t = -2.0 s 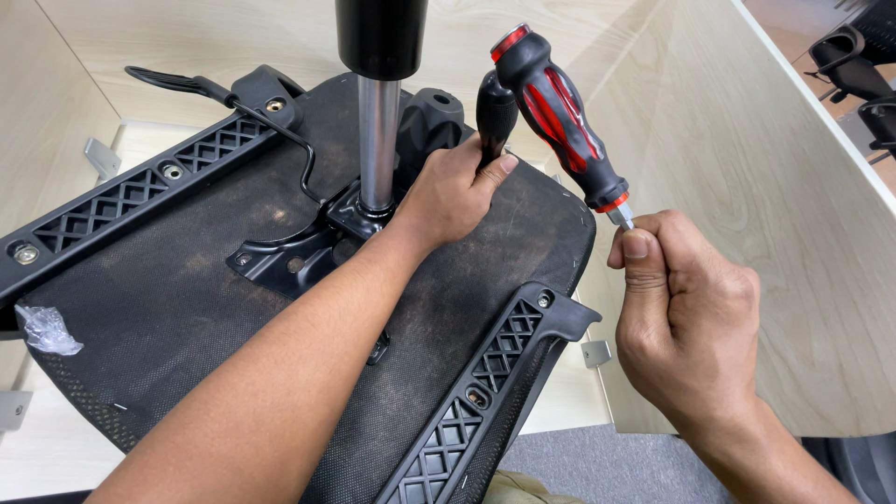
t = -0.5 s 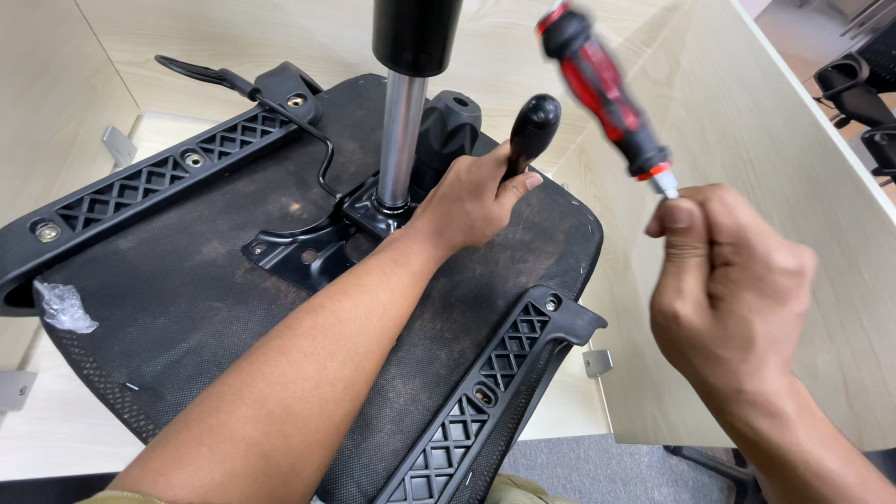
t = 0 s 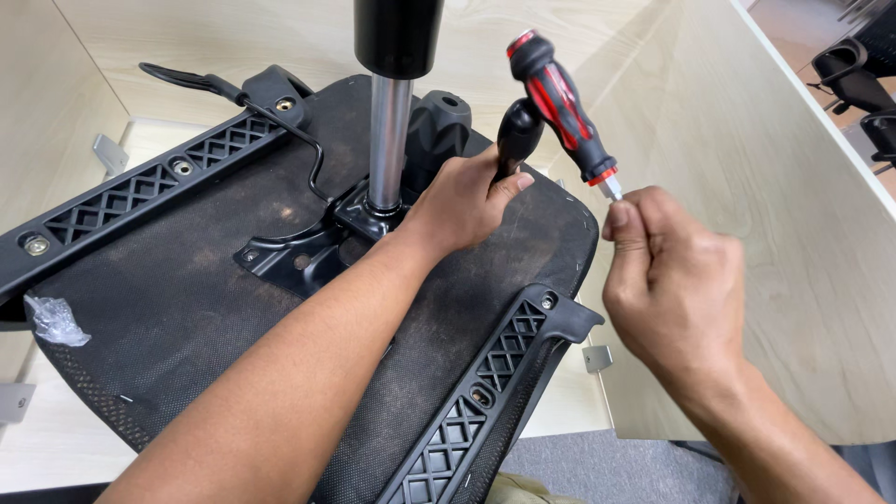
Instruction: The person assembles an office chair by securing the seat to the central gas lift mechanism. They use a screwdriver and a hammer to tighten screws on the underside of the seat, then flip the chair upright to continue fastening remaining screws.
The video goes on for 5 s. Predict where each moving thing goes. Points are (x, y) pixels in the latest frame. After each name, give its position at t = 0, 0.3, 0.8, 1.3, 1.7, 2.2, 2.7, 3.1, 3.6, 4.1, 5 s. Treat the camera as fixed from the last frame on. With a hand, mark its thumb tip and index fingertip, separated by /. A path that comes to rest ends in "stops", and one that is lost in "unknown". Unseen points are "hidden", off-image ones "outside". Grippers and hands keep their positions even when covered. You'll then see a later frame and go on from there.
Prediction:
red and black screwdriver: (571, 126) (626, 105) (626, 124) (612, 131) (620, 124) (682, 84) (576, 132) (741, 128) (607, 135) (585, 165) (587, 184)
black-handled screwdriver: (510, 161) (511, 161) (504, 149) (501, 146) (512, 157) (517, 167) (511, 165) (516, 173) (515, 161) (496, 148) (513, 150)
left hand: (528, 177)/(519, 168) (528, 172)/(515, 175) (524, 159)/(509, 171) (520, 156)/(509, 165) (531, 170)/(516, 171) (531, 180)/(520, 173) (533, 180)/(522, 172) (533, 185)/(520, 178) (535, 178)/(523, 167) (520, 157)/(508, 163) (537, 164)/(520, 167)
right hand: (646, 166)/(637, 205) (699, 225)/(678, 251) (680, 228)/(658, 260) (674, 241)/(654, 271) (695, 249)/(673, 276) (707, 179)/(685, 211) (635, 205)/(628, 232) (694, 217)/(667, 245) (653, 225)/(638, 254) (637, 268)/(621, 296) (632, 268)/(616, 294)

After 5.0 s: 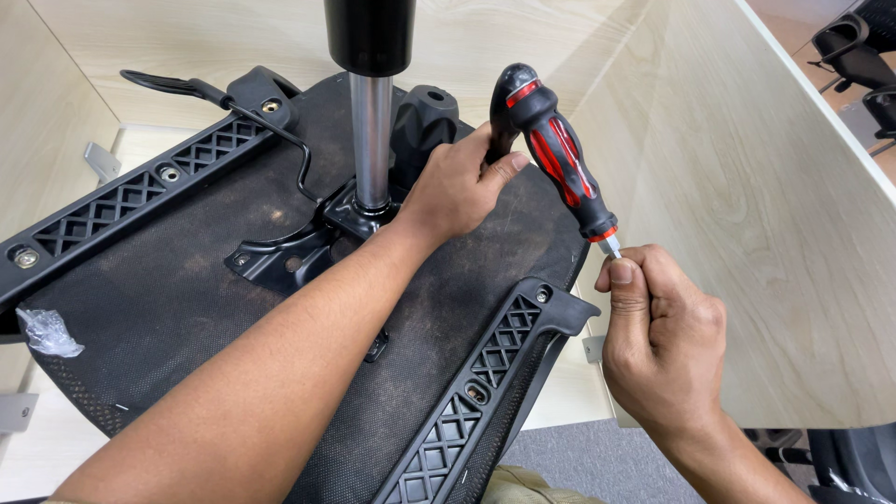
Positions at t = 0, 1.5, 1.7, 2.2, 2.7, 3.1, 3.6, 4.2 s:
red and black screwdriver: (571, 176) (681, 171) (683, 173) (672, 171) (866, 85) (755, 76) (808, 87) (756, 113)
black-handled screwdriver: (498, 144) (510, 143) (506, 141) (509, 144) (520, 164) (524, 159) (509, 141) (507, 143)
left hand: (523, 157)/(506, 161) (533, 155)/(513, 150) (529, 151)/(508, 157) (531, 156)/(513, 154) (537, 182)/(513, 172) (535, 183)/(513, 172) (526, 154)/(513, 161) (524, 153)/(511, 155)
right hand: (619, 259)/(604, 286) (707, 244)/(677, 278) (707, 247)/(677, 281) (700, 247)/(669, 281) (827, 220)/(783, 252) (731, 191)/(701, 219) (779, 223)/(740, 255) (752, 226)/(716, 258)

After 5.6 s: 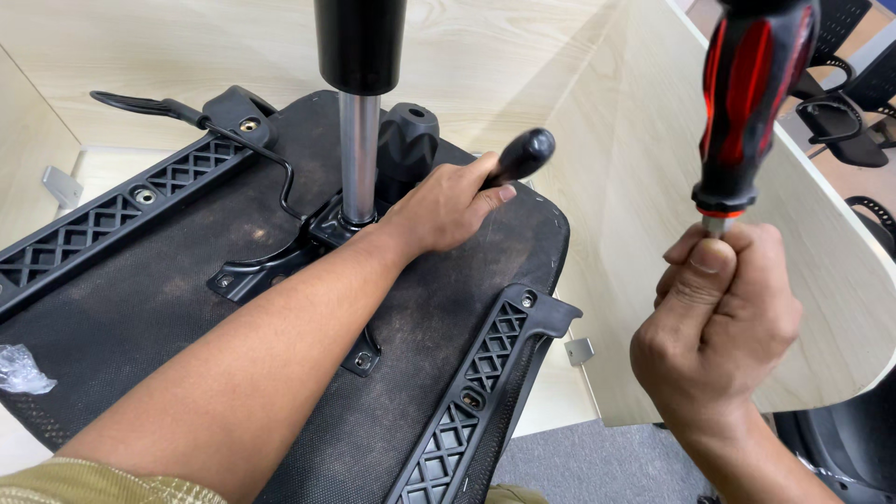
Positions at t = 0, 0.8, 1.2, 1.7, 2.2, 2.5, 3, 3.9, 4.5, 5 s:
red and black screwdriver: (739, 129) (648, 160) (515, 229) (468, 263) (452, 263) (442, 263) stops
black-handled screwdriver: (500, 174) (488, 154) (500, 168) (461, 149) (509, 192) (522, 135) (501, 152) (487, 144) (488, 141) (497, 137)
left hand: (510, 184)/(501, 177) (502, 165)/(491, 161) (518, 188)/(478, 190) (479, 161)/(437, 187) (525, 224)/(473, 212) (464, 234)/(437, 226) (431, 217)/(433, 226) (433, 212)/(436, 220) (426, 211)/(431, 216) (428, 208)/(432, 213)
right hand: (710, 244)/(687, 266) (660, 231)/(644, 254) (544, 260)/(557, 262) (515, 276)/(523, 268) (559, 130)/(560, 111) (569, 83)/(583, 59) (506, 113)/(526, 90) (491, 95)/(498, 61) (501, 77)/(487, 53) (530, 83)/(517, 45)

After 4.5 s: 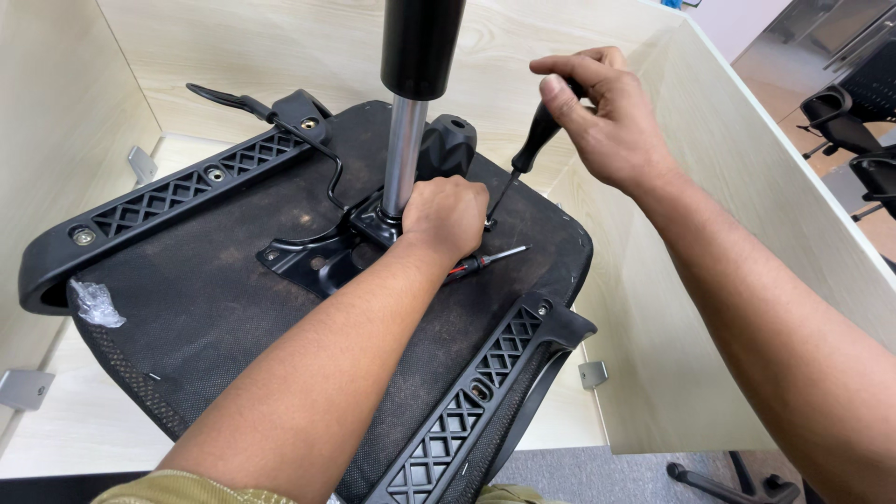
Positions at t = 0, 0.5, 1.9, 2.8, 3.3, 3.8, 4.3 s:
black-handled screwdriver: (528, 151) (536, 147) (542, 150) (542, 149) (542, 150) (625, 160) (575, 195)
left hand: (463, 213)/(467, 219) (465, 211)/(468, 215) (462, 215)/(465, 221) (464, 213)/(466, 217) (465, 214)/(467, 217) (481, 211)/(485, 214) (485, 207)/(489, 207)
right hand: (545, 94)/(535, 72) (571, 101)/(563, 66) (575, 107)/(573, 65) (570, 124)/(565, 68) (571, 121)/(570, 55) (669, 94)/(682, 92) (609, 190)/(637, 186)

